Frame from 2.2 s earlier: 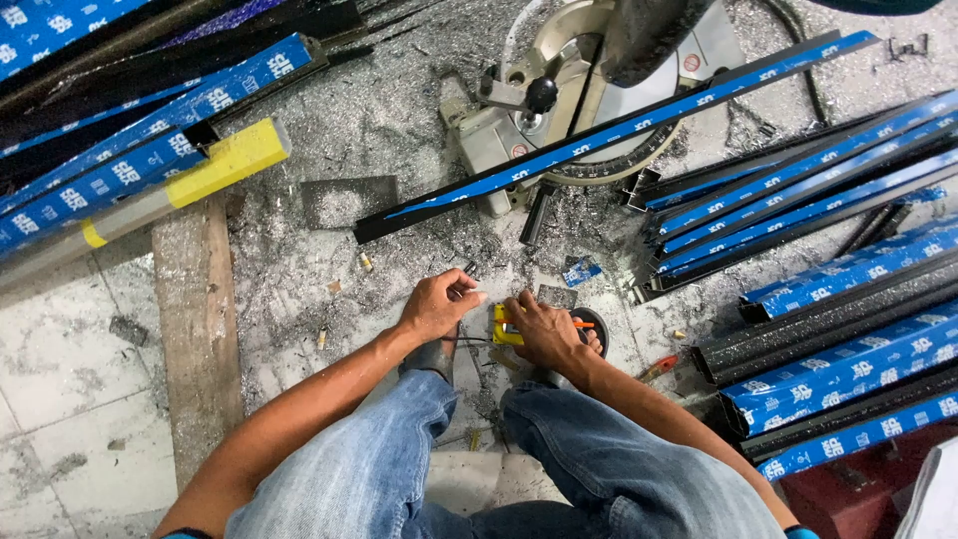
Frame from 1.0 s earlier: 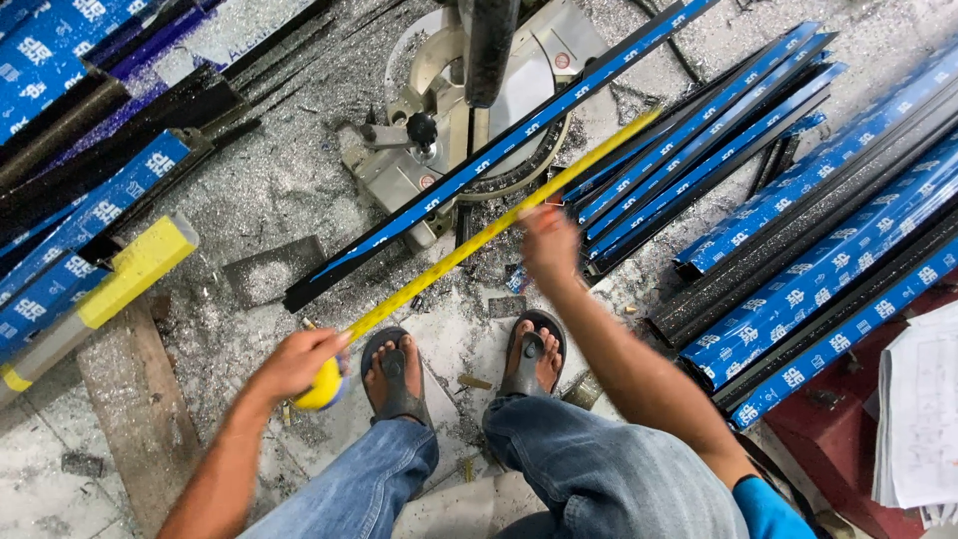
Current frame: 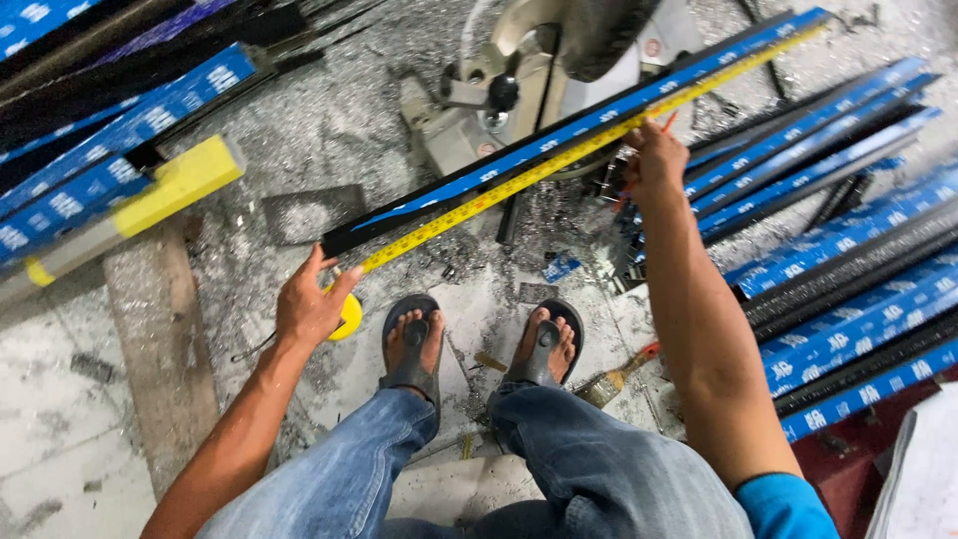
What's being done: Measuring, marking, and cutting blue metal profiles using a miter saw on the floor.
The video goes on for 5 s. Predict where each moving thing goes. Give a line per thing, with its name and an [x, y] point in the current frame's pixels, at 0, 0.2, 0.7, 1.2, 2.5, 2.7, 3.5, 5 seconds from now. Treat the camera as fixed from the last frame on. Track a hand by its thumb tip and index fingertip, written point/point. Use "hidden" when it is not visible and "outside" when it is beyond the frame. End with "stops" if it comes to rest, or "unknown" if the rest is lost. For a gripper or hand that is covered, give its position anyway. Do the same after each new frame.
orange pencil: [648, 157] [635, 161] [564, 136] [542, 157] [539, 157] [538, 157] [539, 160] [590, 254]
right hand: [652, 120]/[645, 128] [643, 134]/[634, 132] [507, 177]/[507, 174] [490, 177]/[488, 177] [488, 175]/[486, 174] [486, 176]/[486, 175] [486, 177]/[483, 172] [541, 226]/[534, 214]

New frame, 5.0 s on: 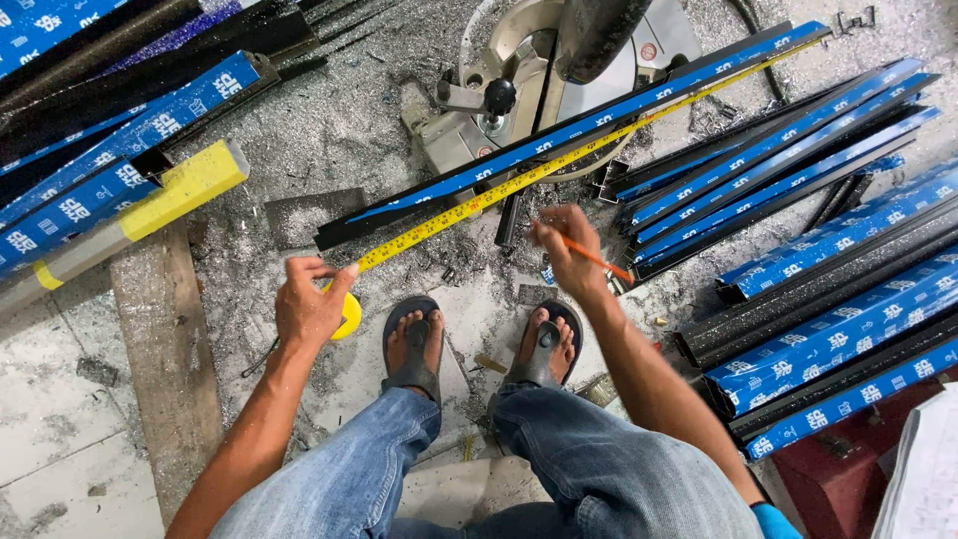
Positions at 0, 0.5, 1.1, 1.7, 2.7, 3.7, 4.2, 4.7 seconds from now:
yellow tape measure: [344, 314] [340, 303] [337, 295] [336, 295] [335, 294] [330, 292] [338, 296] [362, 333]
orange pencil: [590, 255] [527, 142] [525, 145] [527, 147] [591, 281] [696, 345] [726, 380] [617, 359]
left hand: [357, 264]/[320, 262] [345, 255]/[309, 238] [343, 247]/[312, 240] [341, 249]/[311, 240] [344, 245]/[312, 237] [346, 244]/[315, 234] [355, 248]/[320, 237] [391, 291]/[387, 303]
right hand: [540, 228]/[534, 216] [488, 173]/[484, 171] [483, 175]/[482, 173] [482, 177]/[482, 173] [545, 252]/[534, 254] [711, 344]/[711, 333] [748, 385]/[755, 376] [634, 370]/[642, 352]

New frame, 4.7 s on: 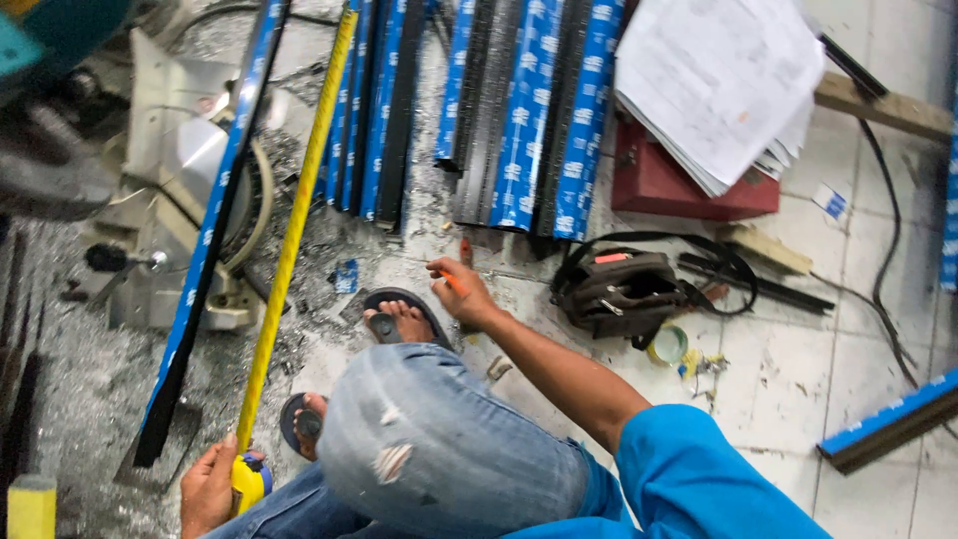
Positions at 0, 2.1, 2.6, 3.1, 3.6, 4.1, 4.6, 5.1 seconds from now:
yellow tape measure: [249, 482] hidden hidden [283, 479] [265, 477] [263, 481] [289, 451] [347, 387]
orange pencil: [449, 281] [426, 284] stops
stack of white paper sheets: [718, 82] [796, 56] [777, 44] [741, 40] [767, 35] [716, 74] [700, 91] [700, 91]
right hand: [435, 284]/[426, 269] [876, 60]/[872, 39] [826, 71]/[819, 46] [710, 97]/[714, 80] [813, 51]/[813, 49] [670, 137]/[676, 117] [455, 287]/[443, 274] [411, 308]/[404, 300]

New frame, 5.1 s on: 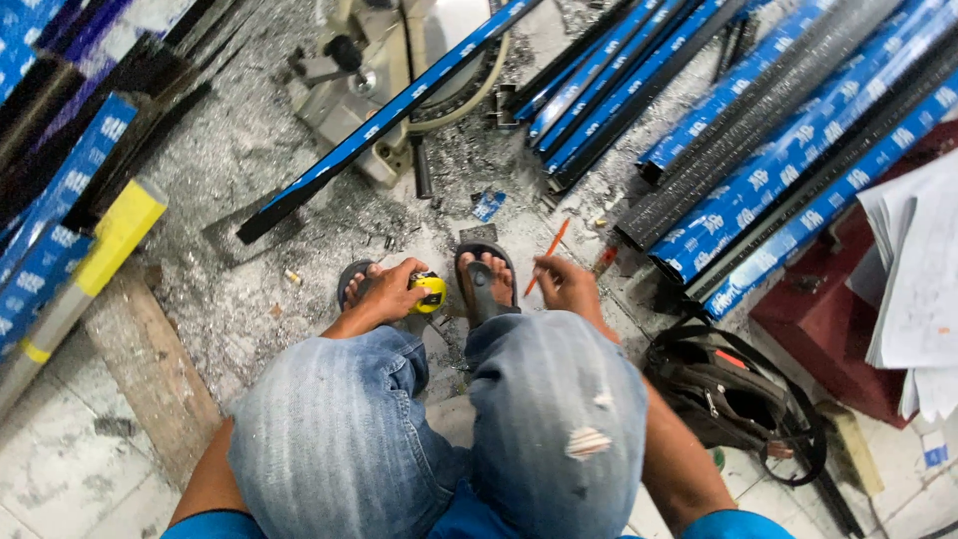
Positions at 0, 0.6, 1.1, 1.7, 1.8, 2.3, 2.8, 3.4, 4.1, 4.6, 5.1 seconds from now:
long black metal profile with blue film: [407, 102] [446, 78] [386, 136] [266, 219] [254, 209] [250, 131] [414, 105] [393, 236] [362, 245] [321, 207] [335, 190]
left hand: [425, 292]/[424, 270] [321, 310]/[322, 305] [342, 241]/[348, 223] [158, 227]/[201, 199] [141, 212]/[186, 187] [96, 48]/[115, 23] [447, 152]/[415, 137] [423, 255]/[397, 224] [405, 240]/[384, 208] [357, 186]/[328, 163] [352, 171]/[336, 169]
right hand: [536, 272]/[534, 260] [464, 79]/[435, 50] [379, 124]/[350, 117] [440, 206]/[478, 214] [444, 198]/[478, 212] [413, 213]/[417, 196] [477, 89]/[471, 102] [447, 187]/[457, 204] [449, 196]/[451, 191] [487, 253]/[488, 248] [477, 273]/[481, 255]

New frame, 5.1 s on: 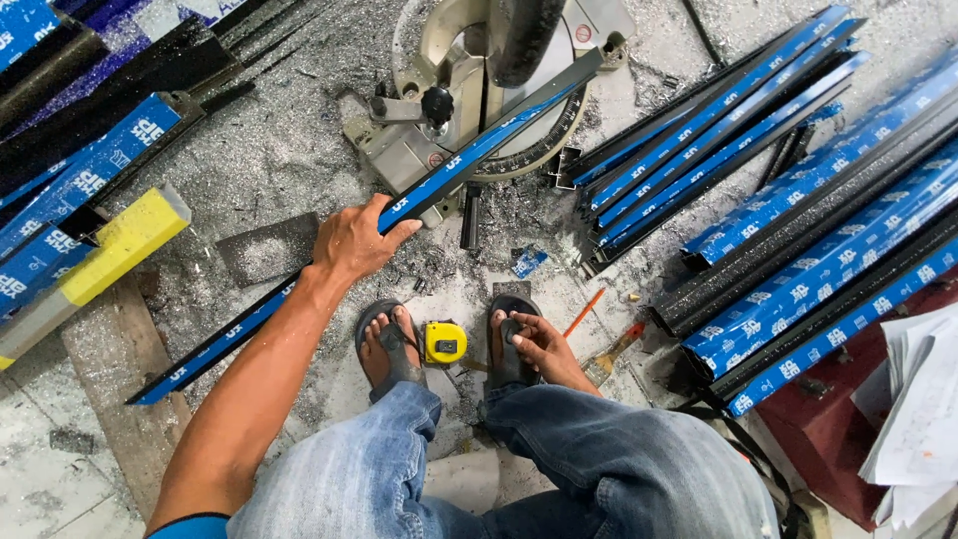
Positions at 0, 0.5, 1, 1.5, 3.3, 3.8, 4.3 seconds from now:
long black metal profile with blue film: [374, 225] [386, 234] [429, 261] [433, 255] [347, 206] [339, 206] [337, 210]
miter saw with teal handle: [491, 82] [491, 82] [491, 82] [491, 82] hidden hidden [436, 62]
left hand: [412, 225]/[389, 214] [430, 229]/[406, 225] [468, 262]/[437, 248] [468, 271]/[441, 237] [410, 179]/[343, 169] [399, 177]/[366, 145] [396, 179]/[358, 142]
right hand: [515, 341]/[517, 317] [513, 332]/[512, 309] [502, 222]/[500, 231] [459, 238]/[468, 259] unknown

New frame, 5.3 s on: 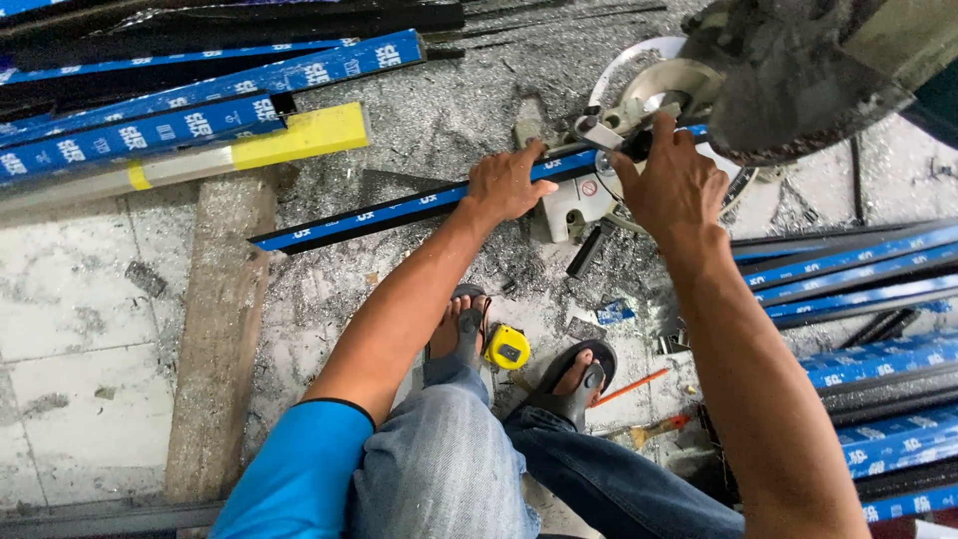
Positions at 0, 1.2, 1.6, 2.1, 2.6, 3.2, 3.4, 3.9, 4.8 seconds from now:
long black metal profile with blue film: [494, 187] [500, 184] [492, 187] [491, 186] [497, 190] [499, 181] [501, 180] [501, 179] [517, 180]
miter saw with teal handle: [696, 105] [756, 139] [765, 137] [749, 161] [770, 162] [766, 163] [763, 159] [757, 159] [845, 142]
right hand: [616, 162]/[653, 136] [947, 94]/outside [892, 155]/outside [768, 237]/[916, 208] [766, 239]/[900, 224] [730, 249]/[839, 235] [726, 245]/[831, 232] [722, 246]/[824, 233] outside

